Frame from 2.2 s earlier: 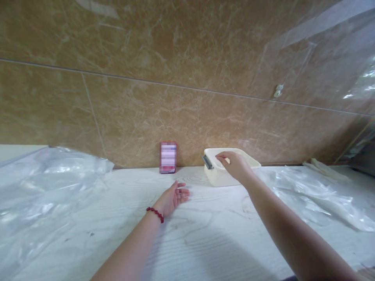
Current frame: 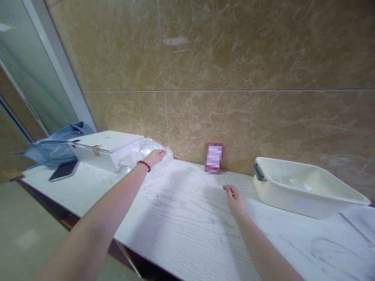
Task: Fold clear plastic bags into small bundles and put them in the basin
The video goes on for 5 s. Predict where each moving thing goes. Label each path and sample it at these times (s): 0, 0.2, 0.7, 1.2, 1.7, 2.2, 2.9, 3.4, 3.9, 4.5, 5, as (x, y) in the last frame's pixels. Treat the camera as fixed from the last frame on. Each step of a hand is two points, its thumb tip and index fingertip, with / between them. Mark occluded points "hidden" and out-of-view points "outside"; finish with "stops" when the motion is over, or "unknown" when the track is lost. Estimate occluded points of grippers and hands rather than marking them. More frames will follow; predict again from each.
clear plastic bag: (166, 156) (188, 163) (226, 187) (222, 185) (223, 188) (221, 187) (222, 191) (226, 204) (226, 201) (220, 181) (216, 208)
left hand: (165, 154)/(162, 158) (186, 156)/(186, 161) (227, 197)/(224, 198) (211, 178)/(208, 180) (207, 178)/(207, 174) (204, 178)/(204, 176) (208, 178)/(208, 170) (211, 184)/(214, 172) (210, 174)/(212, 161) (203, 183)/(204, 180) (197, 229)/(198, 226)
right hand: (229, 188)/(225, 189) (225, 190)/(222, 190) (228, 191)/(229, 186) (248, 185)/(239, 186) (248, 193)/(242, 183) (241, 190)/(238, 183) (239, 186)/(240, 174) (241, 185)/(244, 171) (232, 175)/(233, 162) (240, 189)/(235, 187) (229, 242)/(226, 241)

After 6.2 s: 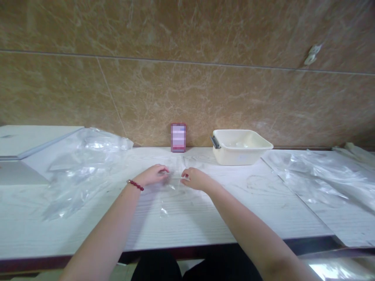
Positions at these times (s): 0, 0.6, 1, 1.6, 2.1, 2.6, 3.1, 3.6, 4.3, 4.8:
left hand: (169, 174)/(169, 172) (170, 191)/(172, 176) unknown
right hand: (182, 180)/(183, 177) (184, 173)/(182, 172) (178, 180)/(179, 167) (182, 163)/(184, 163) (179, 161)/(180, 153) (179, 165)/(178, 162) (178, 158)/(176, 152) (186, 156)/(184, 152) (190, 155)/(192, 151) (205, 165)/(208, 165)

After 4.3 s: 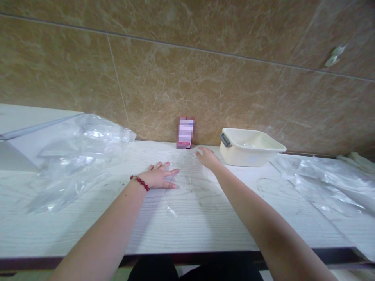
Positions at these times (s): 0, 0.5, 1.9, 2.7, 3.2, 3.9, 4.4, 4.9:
clear plastic bag: (190, 181) (193, 182) (189, 183) (191, 182) (189, 184) (190, 182) (197, 179) (196, 180)
left hand: (175, 187)/(177, 171) (185, 185)/(185, 168) (176, 182)/(175, 179) (175, 187)/(178, 175) (185, 179)/(187, 169) (188, 171)/(190, 165) (204, 186)/(201, 173) (206, 189)/(205, 178)
right hand: (197, 152)/(199, 148) (212, 164)/(214, 164) (208, 167)/(207, 161) (205, 166)/(206, 153) (203, 173)/(198, 159) (201, 174)/(198, 167) (208, 166)/(202, 164) (204, 173)/(201, 168)

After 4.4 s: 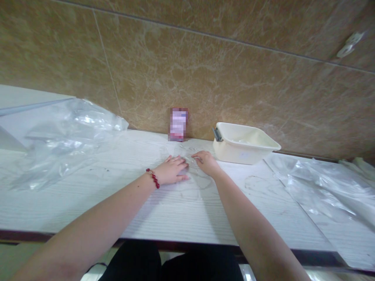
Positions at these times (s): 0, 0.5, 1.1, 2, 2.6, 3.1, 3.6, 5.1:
clear plastic bag: (184, 172) (183, 173) (180, 174) (180, 173) (180, 174) (180, 173) (181, 174) (181, 157)
left hand: (189, 179)/(189, 167) (189, 182)/(192, 171) (182, 174)/(184, 164) (170, 167)/(173, 154) (160, 172)/(164, 162) (165, 160)/(169, 156) (168, 160)/(172, 155) (170, 152)/(172, 146)
right hand: (197, 160)/(191, 158) (191, 166)/(189, 162) (192, 168)/(190, 162) (196, 169)/(194, 161) (196, 167)/(194, 159) (195, 172)/(190, 172) (205, 203)/(199, 200) (192, 160)/(192, 147)

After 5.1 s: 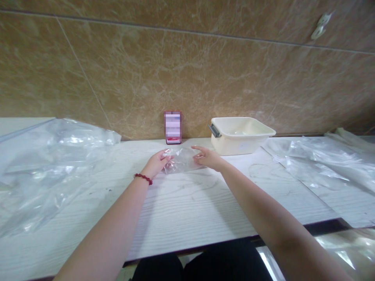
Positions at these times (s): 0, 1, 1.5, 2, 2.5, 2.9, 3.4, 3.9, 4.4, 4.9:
left hand: (171, 157)/(171, 150) (163, 154)/(164, 148) (162, 150)/(162, 146) (162, 150)/(160, 147) (189, 171)/(189, 163) (191, 173)/(189, 162) (179, 158)/(175, 150) (152, 144)/(157, 143) (160, 147)/(161, 144) (163, 147)/(164, 144)
right hand: (194, 161)/(192, 148) (192, 158)/(193, 150) (192, 162)/(192, 149) (190, 165)/(190, 148) (189, 165)/(192, 150) (191, 163)/(195, 150) (205, 140)/(201, 140) (210, 139)/(201, 139) (209, 139)/(201, 141) (200, 146)/(198, 143)

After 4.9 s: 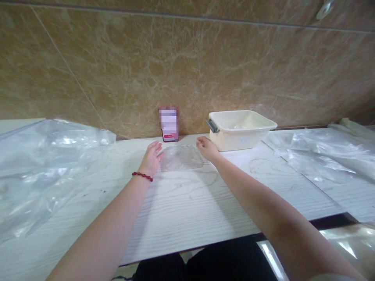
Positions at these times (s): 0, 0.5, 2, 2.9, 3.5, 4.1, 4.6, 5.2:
left hand: (158, 145)/(159, 142) (161, 146)/(161, 143) (189, 169)/(185, 157) unknown
right hand: (197, 142)/(195, 139) (181, 161)/(182, 151) (187, 161)/(187, 150) (201, 166)/(199, 166) (200, 163)/(197, 164) (207, 137)/(187, 149) (188, 152)/(184, 151) (190, 151)/(185, 148)

